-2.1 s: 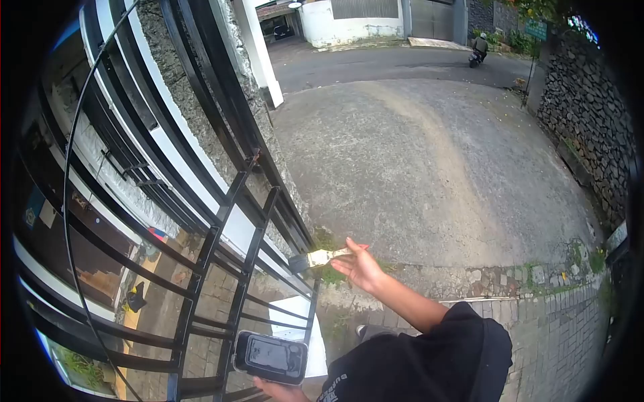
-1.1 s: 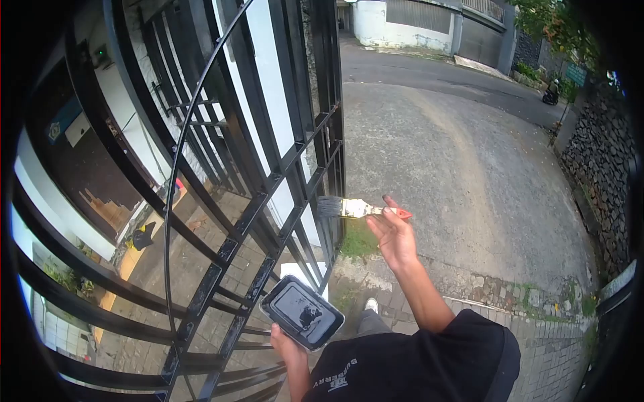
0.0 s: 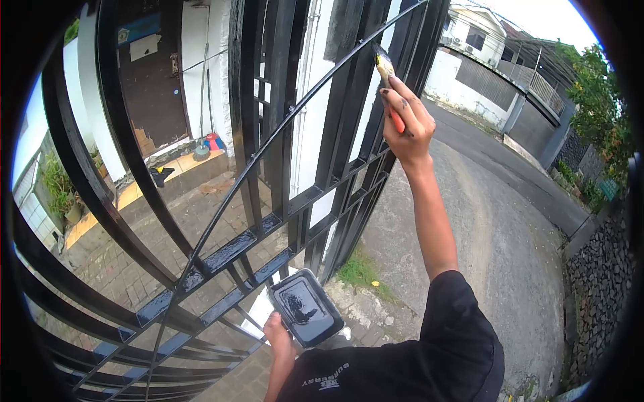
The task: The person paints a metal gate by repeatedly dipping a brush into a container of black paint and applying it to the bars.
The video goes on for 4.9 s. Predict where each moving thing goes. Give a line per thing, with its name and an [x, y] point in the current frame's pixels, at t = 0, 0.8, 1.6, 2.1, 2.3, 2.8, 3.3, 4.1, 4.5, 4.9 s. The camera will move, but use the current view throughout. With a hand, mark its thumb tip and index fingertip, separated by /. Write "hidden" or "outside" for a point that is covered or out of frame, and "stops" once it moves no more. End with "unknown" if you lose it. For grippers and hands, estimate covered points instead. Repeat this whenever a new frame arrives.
paintbrush with orange-tipped handle: [387, 74] [387, 86] [380, 107] [378, 219] [376, 273] [362, 297] [355, 298] [353, 295] [369, 283] [396, 220]
black rectangular paint container: [306, 308] [312, 311] [312, 312] [313, 302] [315, 295] [319, 293] [319, 293] [329, 297] [334, 287] [333, 262]
left hand: [273, 314]/[285, 309] [279, 316]/[290, 312] [282, 318]/[291, 313] [286, 307]/[288, 303] [289, 300]/[289, 294] [296, 299]/[291, 292] [297, 300]/[288, 294] [304, 301]/[300, 294] [306, 289]/[310, 289] [306, 264]/[312, 264]
right hand: [390, 96]/[394, 90] [391, 100]/[389, 93] [388, 127]/[381, 118] [389, 222]/[389, 216] [398, 269]/[399, 263] [371, 294]/[374, 288] [360, 296]/[364, 290] [366, 294]/[367, 287] [378, 289]/[378, 282] [422, 219]/[418, 216]

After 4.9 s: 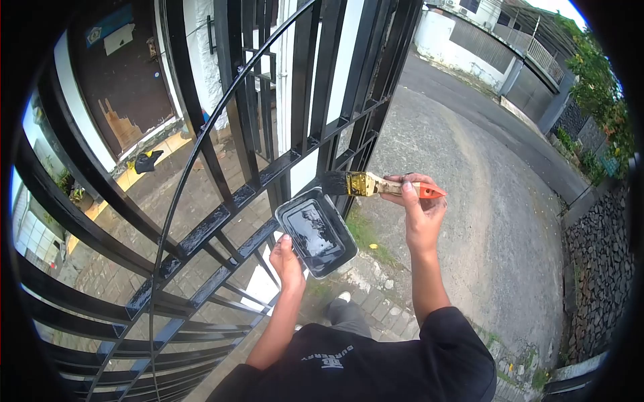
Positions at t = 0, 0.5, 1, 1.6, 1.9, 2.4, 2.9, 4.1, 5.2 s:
paintbrush with orange-tipped handle: [374, 185] [374, 160] [346, 128] [321, 79] [315, 132] [324, 81] [329, 101] [332, 91] [341, 11]
black rectangular paint container: [315, 232] [320, 225] [318, 228] [315, 234] [307, 239] [306, 243] [303, 244] stops
left hand: [286, 236]/[293, 236] [290, 226]/[297, 224] [289, 229]/[298, 231] [286, 234]/[293, 233] [279, 244]/[286, 244] [279, 245]/[285, 246] [276, 248]/[283, 249] [275, 250]/[282, 253] [272, 256]/[280, 252]
right hand: [406, 183]/[402, 179] [397, 162]/[395, 156] [354, 132]/[357, 126] [328, 92]/[326, 83] [324, 149]/[320, 143] [333, 92]/[332, 82] [336, 106]/[337, 98] [346, 102]/[341, 93] [360, 43]/[349, 35]

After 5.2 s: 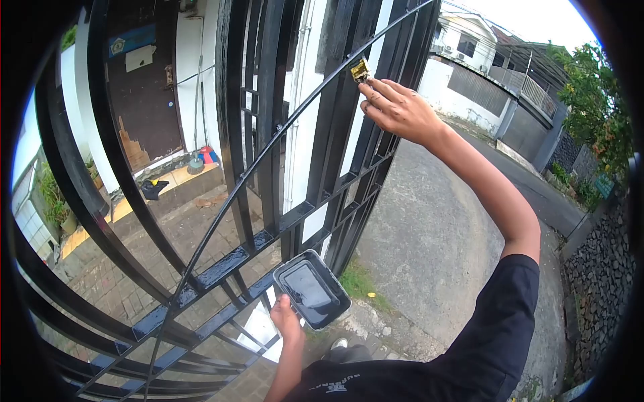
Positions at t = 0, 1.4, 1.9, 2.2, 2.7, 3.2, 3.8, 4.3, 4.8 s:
paintbrush with orange-tipped handle: [363, 78] outside [456, 74] [399, 85] [426, 78] [366, 86] [353, 134] [340, 178] [342, 180]
black rectangular paint container: [312, 289] [302, 296] [307, 295] [303, 299] [299, 306] [304, 306] [315, 307] [308, 310] [308, 313]
left hand: [283, 297]/[291, 294] [277, 307]/[282, 307] [278, 302]/[284, 299] [277, 307]/[284, 306] [271, 313]/[277, 311] [276, 312]/[283, 310] [288, 315]/[291, 312] [282, 318]/[283, 313] [281, 321]/[281, 314]
right hand: [377, 109]/[369, 101] outside [484, 85]/[484, 76] [421, 93]/[418, 88] [431, 86]/[431, 83] [369, 115]/[365, 108] [360, 126]/[360, 123] [353, 204]/[344, 199] [352, 191]/[348, 183]

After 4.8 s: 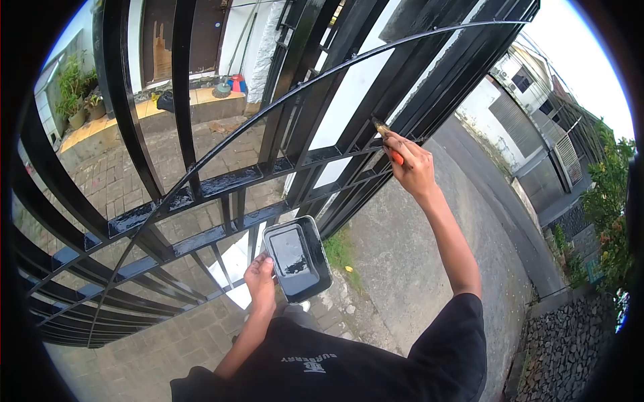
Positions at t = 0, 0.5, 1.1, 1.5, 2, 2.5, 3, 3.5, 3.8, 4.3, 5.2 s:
paintbrush with orange-tipped handle: [385, 136] [371, 155] [385, 156] [380, 158] [403, 142] [540, 59] [515, 54] [482, 83] [483, 65] [519, 66] [526, 54]
black rectangular paint container: [298, 259] [301, 259] [304, 255] [303, 254] [298, 251] [296, 237] [310, 242] [313, 256] [310, 255] stops
left hand: [269, 258]/[270, 253] [273, 258]/[271, 254] [276, 253]/[273, 250] [276, 252]/[274, 248] [270, 249]/[274, 249] [264, 237]/[272, 236] [285, 252]/[291, 247] [292, 275]/[298, 267] [290, 275]/[296, 267] [284, 278]/[293, 272] [286, 278]/[297, 279]
right hand: [391, 150]/[390, 141] [375, 161]/[378, 153] [393, 160]/[394, 156] [383, 166]/[388, 160] [403, 161]/[408, 153] [554, 69]/[552, 64] [518, 61]/[521, 55] [491, 88]/[488, 82] [496, 72]/[491, 69] [526, 76]/[524, 70] [532, 61]/[528, 51]

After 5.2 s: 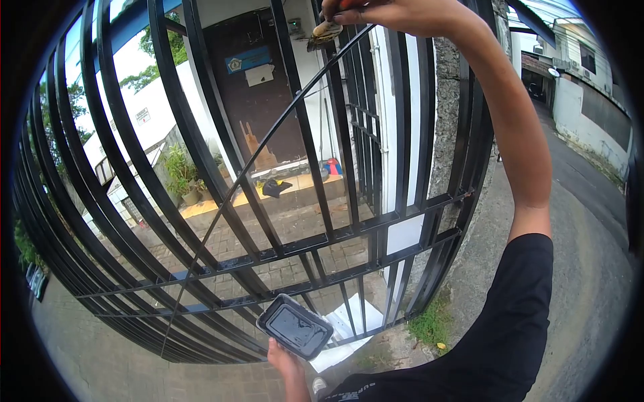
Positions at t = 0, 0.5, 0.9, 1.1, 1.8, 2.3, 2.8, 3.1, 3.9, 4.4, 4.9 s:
paintbrush with orange-tipped handle: [328, 26] [327, 38] [347, 21] [346, 19] outside [450, 77] outside outside outside outside [409, 399]
black rectangular paint container: [295, 326] [301, 333] [296, 325] [296, 323] [302, 327] [310, 327] [336, 335] [367, 353] [390, 374] stops
left hand: [269, 338]/[279, 342] [275, 345]/[285, 344] [270, 339]/[279, 332] [271, 338]/[281, 331] [276, 341]/[287, 335] [281, 328]/[293, 326] [311, 315]/[326, 321] [339, 333]/[355, 336] [364, 372]/[368, 360] [360, 370]/[366, 361] [362, 370]/[363, 355]
right hand: [342, 20]/[337, 15] [332, 18]/[330, 13] [352, 4]/outside outside outside [494, 123]/[499, 101] outside outside outside outside [412, 401]/[419, 401]

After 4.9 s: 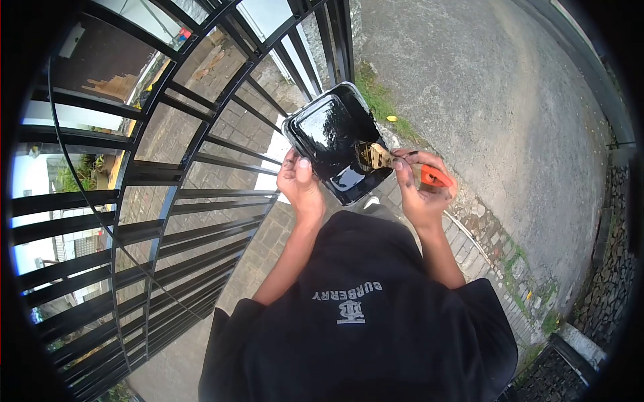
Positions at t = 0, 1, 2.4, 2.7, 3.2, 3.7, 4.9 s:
paintbrush with orange-tipped handle: [388, 160] [388, 167] [380, 181] [374, 176] [380, 165] [334, 52] hidden
black rectangular paint container: [338, 144] [346, 151] [338, 148] [340, 146] [337, 142] [299, 144] [258, 99]
left hand: [302, 158]/[296, 143] [307, 163]/[307, 152] [304, 162]/[302, 144] [303, 160]/[302, 144] [305, 156]/[302, 143] [265, 163]/[272, 163] [230, 110]/[240, 107]
right hand: [395, 163]/[405, 158] [393, 173]/[400, 165] [386, 188]/[394, 181] [379, 193]/[386, 186] [380, 183]/[389, 179] [380, 55]/[391, 49] unknown

